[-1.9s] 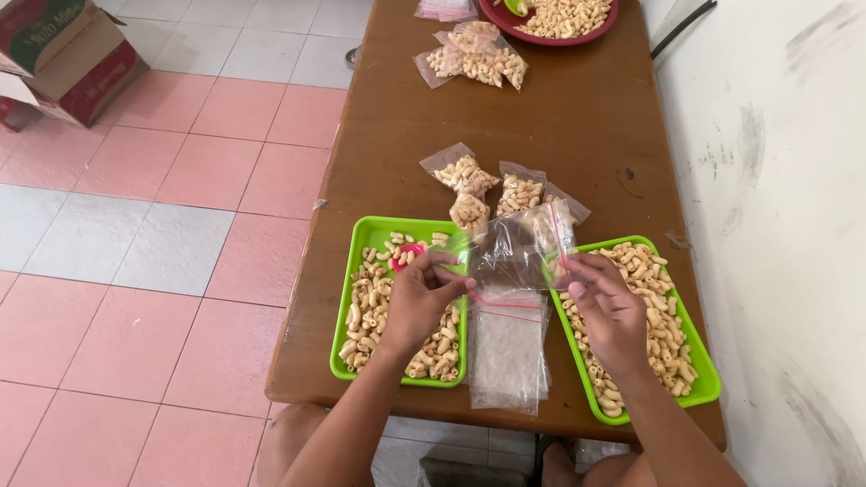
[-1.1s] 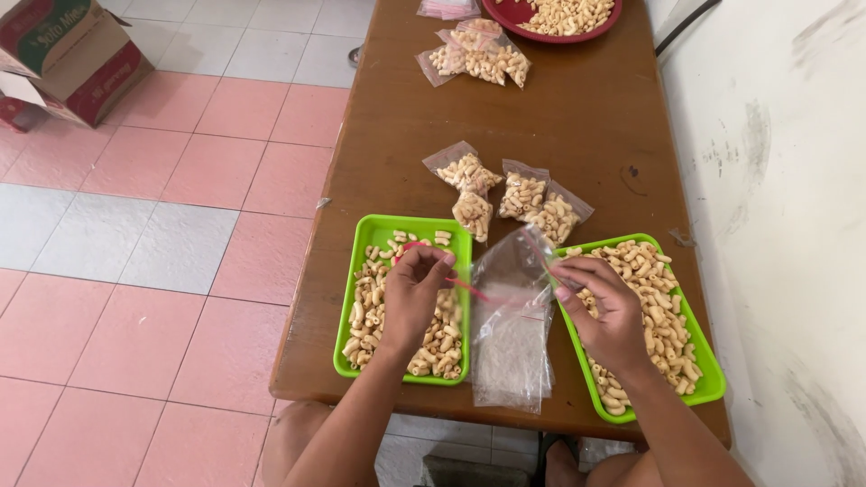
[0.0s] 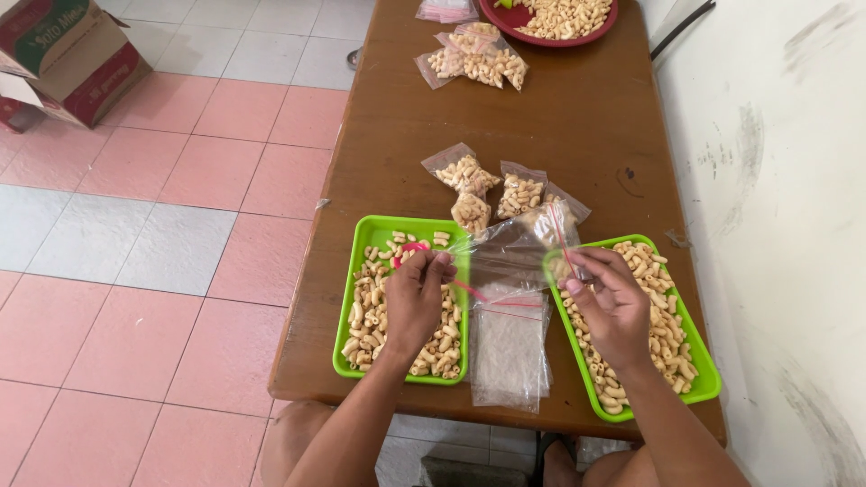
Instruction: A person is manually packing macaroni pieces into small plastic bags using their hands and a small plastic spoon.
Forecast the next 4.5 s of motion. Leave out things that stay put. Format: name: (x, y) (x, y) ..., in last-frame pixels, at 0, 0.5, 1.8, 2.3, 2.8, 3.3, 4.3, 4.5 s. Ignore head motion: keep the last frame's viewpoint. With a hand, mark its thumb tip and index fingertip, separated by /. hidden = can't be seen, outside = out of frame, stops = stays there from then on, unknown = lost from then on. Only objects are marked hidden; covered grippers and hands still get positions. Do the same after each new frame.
clear plastic zip bag: (514, 250) (510, 244) (489, 292) (495, 307) (494, 296) (491, 294) (486, 309) (412, 262)
left hand: (443, 255)/(453, 265) (436, 249)/(445, 248) (479, 288)/(487, 288) (483, 323)/(488, 315) (503, 334)/(475, 299) (496, 320)/(467, 247) (501, 324)/(493, 277) (433, 270)/(405, 232)
right hand: (569, 283)/(569, 256) (570, 286)/(570, 253) (502, 321)/(504, 285) (491, 339)/(495, 295) (500, 339)/(502, 277) (493, 337)/(495, 278) (514, 316)/(518, 284) (522, 288)/(523, 272)

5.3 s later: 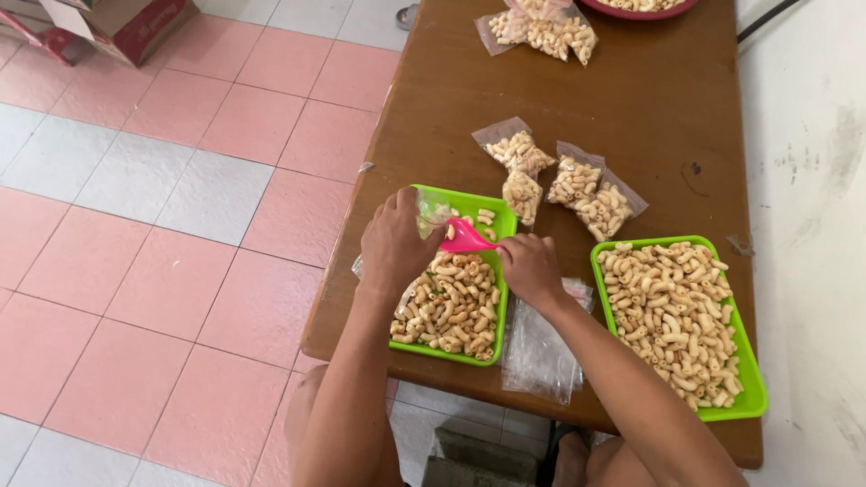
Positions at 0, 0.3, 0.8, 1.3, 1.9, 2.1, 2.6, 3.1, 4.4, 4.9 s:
clear plastic zip bag: (428, 219) (423, 222) (469, 252) (430, 220) (429, 216) (430, 217) (430, 218) (424, 220) (447, 229) (396, 212)
pink plastic spoon: (474, 239) (487, 232) (531, 250) (530, 226) (489, 225) (471, 243) (482, 243) (463, 249) (556, 231) (505, 242)
left hand: (445, 233)/(416, 199) (440, 238)/(408, 204) (479, 280)/(456, 234) (449, 229)/(413, 189) (449, 229)/(411, 189) (447, 232)/(411, 190) (450, 234)/(412, 192) (442, 236)/(406, 193) (476, 230)/(436, 188) (430, 200)/(372, 168)
right hand: (498, 251)/(498, 251) (525, 237)/(524, 237) (571, 258)/(564, 253) (562, 239)/(551, 231) (527, 246)/(520, 236) (508, 256)/(497, 246) (518, 254)/(509, 245) (495, 261)/(484, 250) (587, 244)/(582, 223) (544, 254)/(530, 242)

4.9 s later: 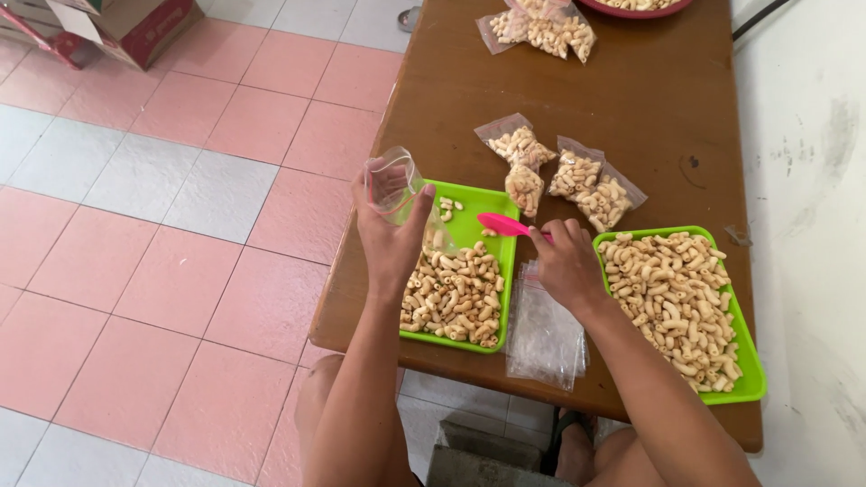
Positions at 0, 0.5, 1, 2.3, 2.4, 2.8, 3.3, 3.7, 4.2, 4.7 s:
clear plastic zip bag: (403, 200) (419, 199) (432, 203) (426, 203) (419, 203) (415, 202) (410, 199) (405, 197) (427, 209) (479, 241)
pink plastic spoon: (509, 226) (500, 252) (518, 229) (522, 233) (518, 238) (504, 255) (472, 239) (469, 243) (495, 227) (531, 216)
left hand: (435, 188)/(379, 158) (452, 190)/(398, 156) (464, 205)/(414, 168) (459, 202)/(402, 164) (451, 199)/(390, 161) (446, 197)/(386, 161) (443, 198)/(384, 160) (437, 193)/(379, 159) (457, 213)/(402, 170) (497, 263)/(460, 206)
right hand: (545, 245)/(532, 234) (538, 257)/(530, 250) (559, 247)/(548, 235) (555, 246)/(547, 238) (547, 249)/(540, 243) (534, 265)/(532, 263) (508, 252)/(498, 247) (502, 250)/(493, 246) (533, 243)/(524, 235) (578, 243)/(568, 228)

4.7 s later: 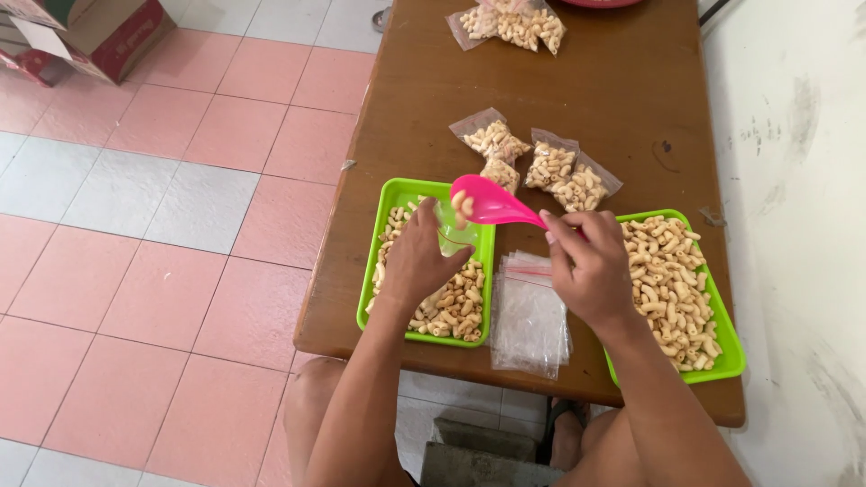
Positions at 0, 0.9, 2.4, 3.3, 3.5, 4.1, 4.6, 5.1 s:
clear plastic zip bag: (456, 235) (358, 200) (462, 227) (394, 205) (386, 204) (387, 202) (453, 230) (472, 229)
pink plastic spoon: (503, 207) (479, 215) (534, 202) (493, 237) (480, 248) (482, 241) (531, 197) (540, 201)
left hand: (475, 257)/(435, 202) (392, 184)/(323, 162) (484, 244)/(437, 191) (428, 202)/(356, 169) (420, 203)/(347, 171) (421, 201)/(348, 169) (466, 244)/(432, 195) (497, 246)/(450, 195)
right hand: (551, 231)/(540, 217) (512, 233)/(505, 218) (587, 233)/(575, 214) (526, 245)/(521, 237) (515, 250)/(508, 250) (525, 249)/(518, 242) (582, 227)/(573, 212) (599, 238)/(587, 218)

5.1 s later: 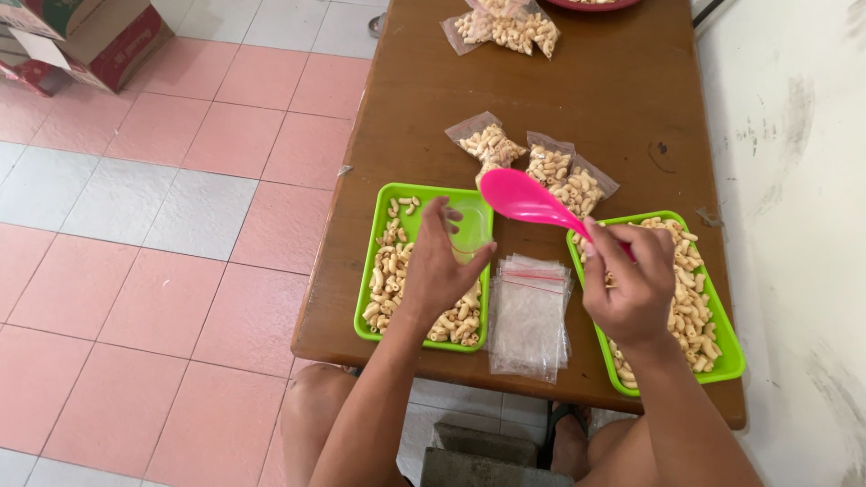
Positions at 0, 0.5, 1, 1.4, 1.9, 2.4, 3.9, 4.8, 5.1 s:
clear plastic zip bag: (468, 233) (387, 214) (368, 213) (372, 211) (400, 218) (465, 245) (380, 209) (455, 235) (446, 234)
pink plastic spoon: (536, 204) (493, 243) (473, 257) (474, 257) (499, 222) (513, 219) (470, 249) (512, 208) (530, 196)
left hand: (493, 249)/(447, 199) (418, 204)/(345, 174) (402, 202)/(327, 176) (404, 202)/(330, 175) (427, 218)/(376, 183) (479, 266)/(447, 215) (410, 207)/(344, 171) (472, 253)/(434, 197) (469, 240)/(424, 193)
right hand: (595, 241)/(582, 221) (528, 252)/(517, 248) (510, 258)/(499, 259) (510, 257)/(502, 254) (543, 236)/(532, 225) (564, 242)/(545, 232) (509, 251)/(501, 247) (566, 237)/(552, 224) (582, 226)/(570, 213)

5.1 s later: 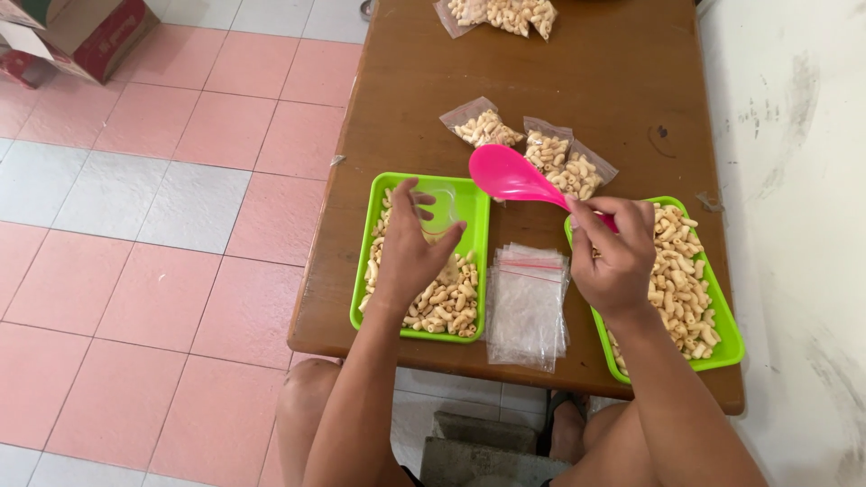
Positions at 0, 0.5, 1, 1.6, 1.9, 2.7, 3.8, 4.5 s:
clear plastic zip bag: (440, 223) (392, 203) (387, 201) (386, 202) (390, 201) (393, 206) (399, 208) (362, 201)
pink plastic spoon: (525, 183) (490, 227) (463, 242) (466, 239) (475, 223) (473, 223) (514, 193) (448, 242)
left hand: (463, 228)/(417, 181) (424, 202)/(359, 163) (420, 202)/(354, 162) (417, 201)/(350, 162) (421, 203)/(355, 161) (423, 208)/(355, 162) (427, 207)/(368, 164) (396, 195)/(321, 163)
right hand: (579, 212)/(566, 199) (522, 233)/(514, 231) (500, 245)/(491, 245) (507, 241)/(498, 234) (511, 234)/(502, 227) (515, 233)/(506, 222) (562, 214)/(553, 203) (481, 248)/(473, 246)

